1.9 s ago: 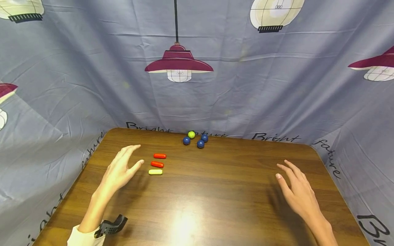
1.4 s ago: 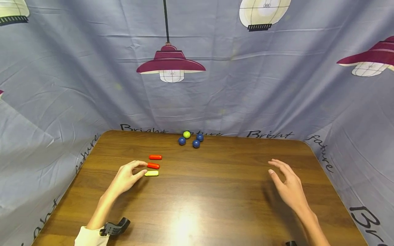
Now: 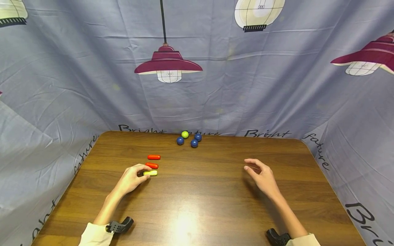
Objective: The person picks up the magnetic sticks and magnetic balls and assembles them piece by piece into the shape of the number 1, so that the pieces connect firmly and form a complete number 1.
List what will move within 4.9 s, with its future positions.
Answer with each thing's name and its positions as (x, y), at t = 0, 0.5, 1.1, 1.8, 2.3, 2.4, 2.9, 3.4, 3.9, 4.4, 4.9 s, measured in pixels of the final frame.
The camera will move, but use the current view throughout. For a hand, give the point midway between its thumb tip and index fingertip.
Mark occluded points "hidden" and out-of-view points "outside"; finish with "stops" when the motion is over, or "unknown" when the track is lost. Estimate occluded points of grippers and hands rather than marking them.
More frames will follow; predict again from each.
yellow magnetic stick: (150, 173) (151, 173) (151, 173) (151, 172) (155, 171) (157, 171) (166, 171) (176, 171) (181, 172) (185, 173) (189, 173)
left hand: (154, 174) (155, 173) (157, 173) (156, 173) (159, 172) (161, 172) (169, 173) (179, 173) (184, 173) (189, 173) (192, 173)
right hand: (249, 164) (239, 161) (233, 159) (225, 157) (220, 157) (220, 156) (217, 153) (215, 149) (212, 147) (209, 143) (208, 139)

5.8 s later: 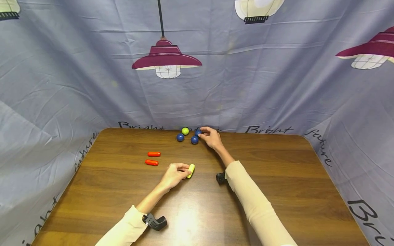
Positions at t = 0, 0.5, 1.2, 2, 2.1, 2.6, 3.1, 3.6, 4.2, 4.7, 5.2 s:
yellow magnetic stick: (191, 171) (191, 171) (192, 170) (196, 166) (196, 165) (200, 163) (203, 159) (204, 156) (206, 156) stops
blue magnetic ball: (198, 133) (198, 133) (199, 133) (202, 135) (202, 136) (203, 138) (203, 138) (205, 140) (207, 145) stops
left hand: (194, 171) (194, 171) (196, 170) (200, 166) (200, 165) (203, 163) (206, 159) (208, 156) (210, 156) stops
right hand: (203, 132) (202, 132) (203, 132) (207, 133) (208, 134) (208, 136) (209, 136) (211, 139) (212, 143) stops

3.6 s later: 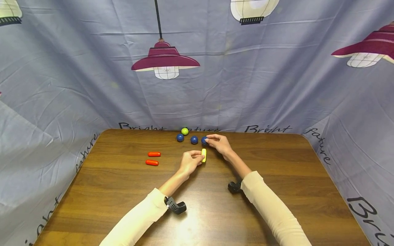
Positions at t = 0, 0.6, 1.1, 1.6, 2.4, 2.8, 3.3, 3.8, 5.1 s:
yellow magnetic stick: (204, 155) (206, 156) (206, 155) (207, 154) (210, 153) (210, 153) (211, 153) (212, 152) (213, 148)
left hand: (207, 155) (209, 156) (210, 155) (210, 154) (214, 153) (213, 153) (212, 153) (206, 151) (197, 140)

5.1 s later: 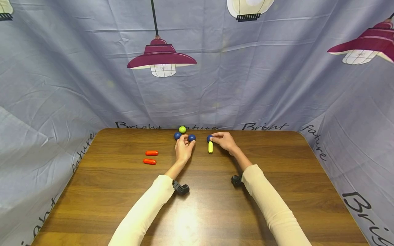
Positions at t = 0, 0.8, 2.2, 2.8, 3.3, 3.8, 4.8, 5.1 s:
blue magnetic ball: (192, 138) (192, 138) (209, 153) stops
left hand: (195, 139) (196, 137) (213, 153) stops
right hand: (215, 137) (215, 137) (215, 137) (215, 137) (214, 137) (214, 137) (218, 150) (217, 154)

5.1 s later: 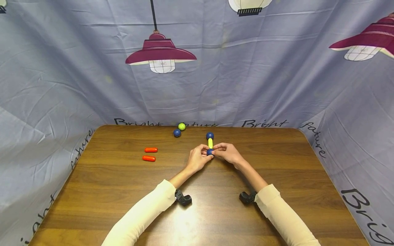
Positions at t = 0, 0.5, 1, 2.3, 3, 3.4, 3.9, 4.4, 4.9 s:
red magnetic stick: (149, 159) (149, 159) (149, 159) (149, 159) (150, 158) (153, 158) (170, 157) (189, 159) (205, 163)
left hand: (215, 153) (215, 153) (214, 153) (157, 155) (155, 158) (158, 158) (174, 158) (193, 158) (208, 161)

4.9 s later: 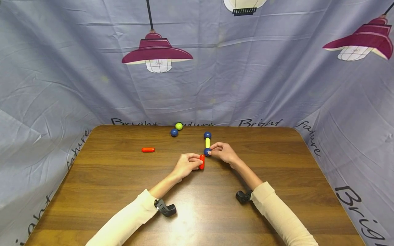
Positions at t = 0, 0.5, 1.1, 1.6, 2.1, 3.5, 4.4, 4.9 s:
left hand: (205, 160) (209, 161) (212, 161) (212, 161) (212, 161) (212, 160) (212, 160) (201, 153)

